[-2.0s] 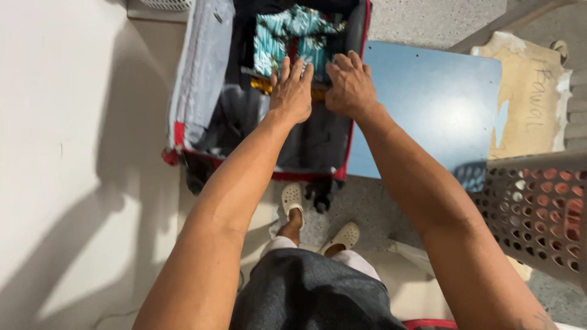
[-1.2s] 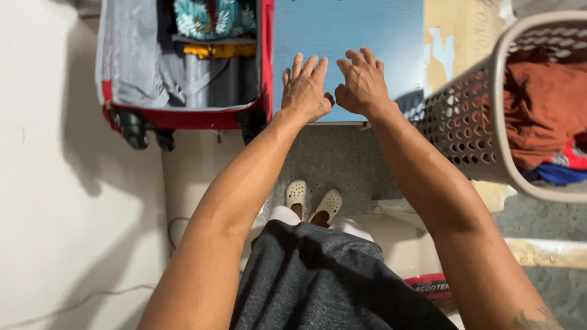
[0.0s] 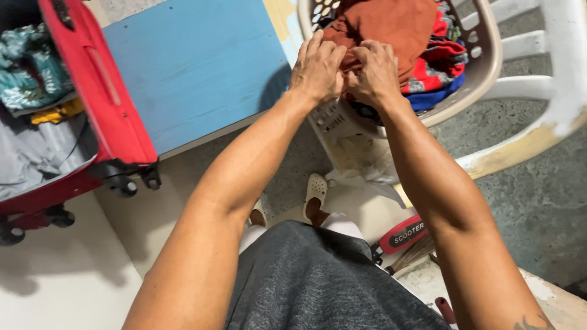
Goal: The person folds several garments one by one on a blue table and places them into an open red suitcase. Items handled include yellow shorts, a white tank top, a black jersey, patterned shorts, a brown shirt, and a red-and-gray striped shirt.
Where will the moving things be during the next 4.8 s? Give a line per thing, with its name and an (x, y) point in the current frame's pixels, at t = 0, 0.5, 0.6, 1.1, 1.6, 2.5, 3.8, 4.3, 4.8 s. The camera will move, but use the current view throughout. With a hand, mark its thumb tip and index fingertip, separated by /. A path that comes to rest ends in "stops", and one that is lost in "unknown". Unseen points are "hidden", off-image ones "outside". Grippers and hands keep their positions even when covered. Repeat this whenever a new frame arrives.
rust-brown shirt: (385, 32) (380, 38) (377, 40) (374, 35) (239, 80) (246, 136) (224, 106) (238, 79) (214, 58)
left hand: (337, 73)/(342, 47) (355, 73)/(354, 54) (355, 75)/(352, 56) (371, 61)/(366, 16) (196, 63)/(212, 48) (219, 135)/(197, 125) (157, 90)/(151, 90) (149, 86)/(147, 76) (132, 21)/(121, 19)
right hand: (351, 72)/(354, 52) (399, 52)/(423, 43) (395, 58)/(416, 54) (397, 8)/(387, 15) (272, 54)/(274, 57) (225, 96)/(228, 103) (271, 97)/(280, 83) (285, 32)/(282, 19) outside

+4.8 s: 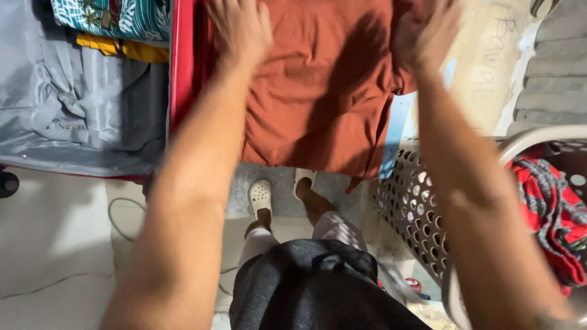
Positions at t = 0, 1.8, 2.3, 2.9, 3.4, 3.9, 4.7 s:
rust-brown shirt: (321, 82) (345, 124) (350, 125) (330, 148) (324, 157) (340, 78) (303, 109)
left hand: (264, 7)/outside (236, 75)/(226, 51) (201, 66)/(191, 78) (329, 114)/(303, 77) (309, 150)/(329, 138) (258, 83)/(247, 68) (281, 141)/(258, 124)
right hand: (407, 26)/(434, 1) (499, 99)/(489, 86) (498, 135)/(512, 114) (377, 116)/(384, 116) (362, 130)/(368, 107) (413, 102)/(414, 112) (321, 107)/(322, 97)

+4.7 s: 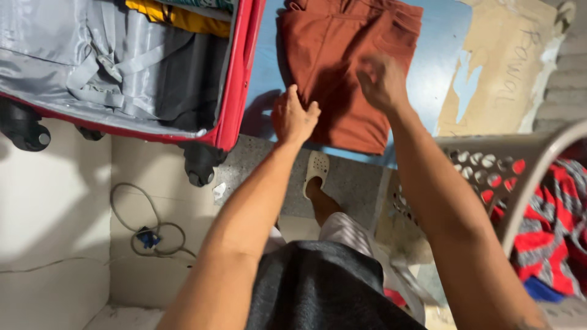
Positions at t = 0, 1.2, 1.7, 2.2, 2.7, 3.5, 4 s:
rust-brown shirt: (344, 73) (351, 74) (344, 83) (345, 84) (352, 51) (362, 40) outside
left hand: (316, 105)/(295, 85) (313, 124)/(300, 118) (296, 153)/(308, 119) (302, 130)/(305, 122) (334, 44)/(285, 34) (339, 38)/(326, 42) outside
right hand: (361, 74)/(363, 63) (362, 54)/(363, 36) (354, 164)/(359, 128) (381, 143)/(380, 137) (393, 57)/(429, 55) (393, 52)/(396, 34) outside

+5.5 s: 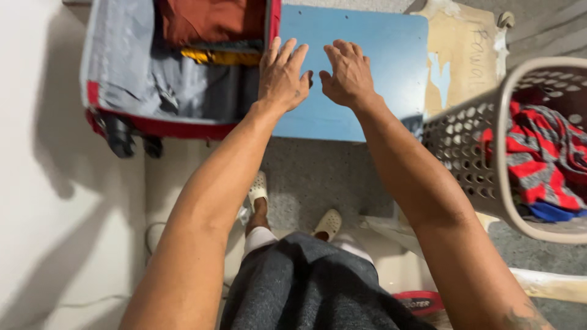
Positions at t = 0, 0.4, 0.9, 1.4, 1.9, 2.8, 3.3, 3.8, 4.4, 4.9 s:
red-and-gray striped garment: (543, 156) (543, 156) (543, 156) (543, 156) (538, 160) (482, 128) (400, 115) (408, 84) (379, 107) (384, 100)
left hand: (308, 75)/(304, 45) (379, 111)/(383, 82) (463, 137)/(475, 119) (523, 175)/(535, 163) (515, 182)/(527, 153) (507, 103)/(522, 113) (341, 101)/(346, 97) (309, 73)/(295, 48) (351, 110)/(355, 78) (321, 94)/(314, 86)
right hand: (324, 75)/(328, 47) (390, 106)/(399, 79) (480, 138)/(495, 120) (531, 177)/(555, 166) (542, 169)/(536, 169) (562, 172)/(562, 155) (453, 131)/(449, 120) unknown

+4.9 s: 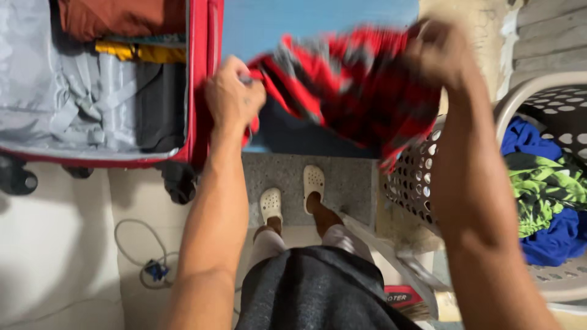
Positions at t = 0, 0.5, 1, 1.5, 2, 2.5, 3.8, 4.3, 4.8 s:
red-and-gray striped garment: (349, 82) (335, 61) (345, 59) (338, 68) (336, 79) (355, 83) (325, 78) (321, 81) outside
left hand: (255, 80)/(246, 70) (256, 100)/(259, 85) (256, 81)/(252, 73) (289, 112)/(285, 77) (292, 122)/(282, 94) (304, 89)/(290, 56) (274, 67)/(270, 60) (262, 80)/(253, 47) unknown
right hand: (417, 49)/(424, 44) (344, 122)/(347, 99) (350, 109)/(354, 84) (352, 97)/(363, 81) (345, 121)/(342, 93) (359, 111)/(386, 91) (373, 71)/(387, 48) (377, 89)/(387, 66) (440, 22)/(445, 20)

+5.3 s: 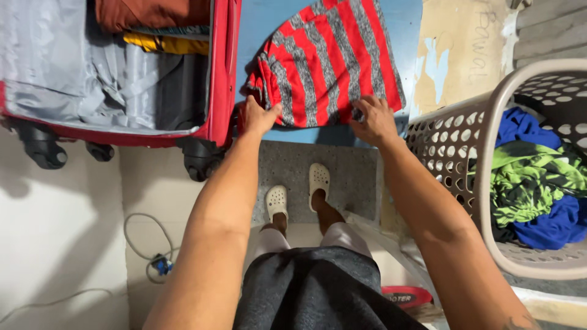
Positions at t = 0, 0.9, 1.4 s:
red-and-gray striped garment: (328, 66) (322, 65) (352, 66)
left hand: (280, 107)/(249, 96) (289, 81)/(263, 61) (319, 120)/(337, 94)
right hand: (352, 124)/(355, 103) (364, 108)/(383, 84) (369, 121)/(376, 86)

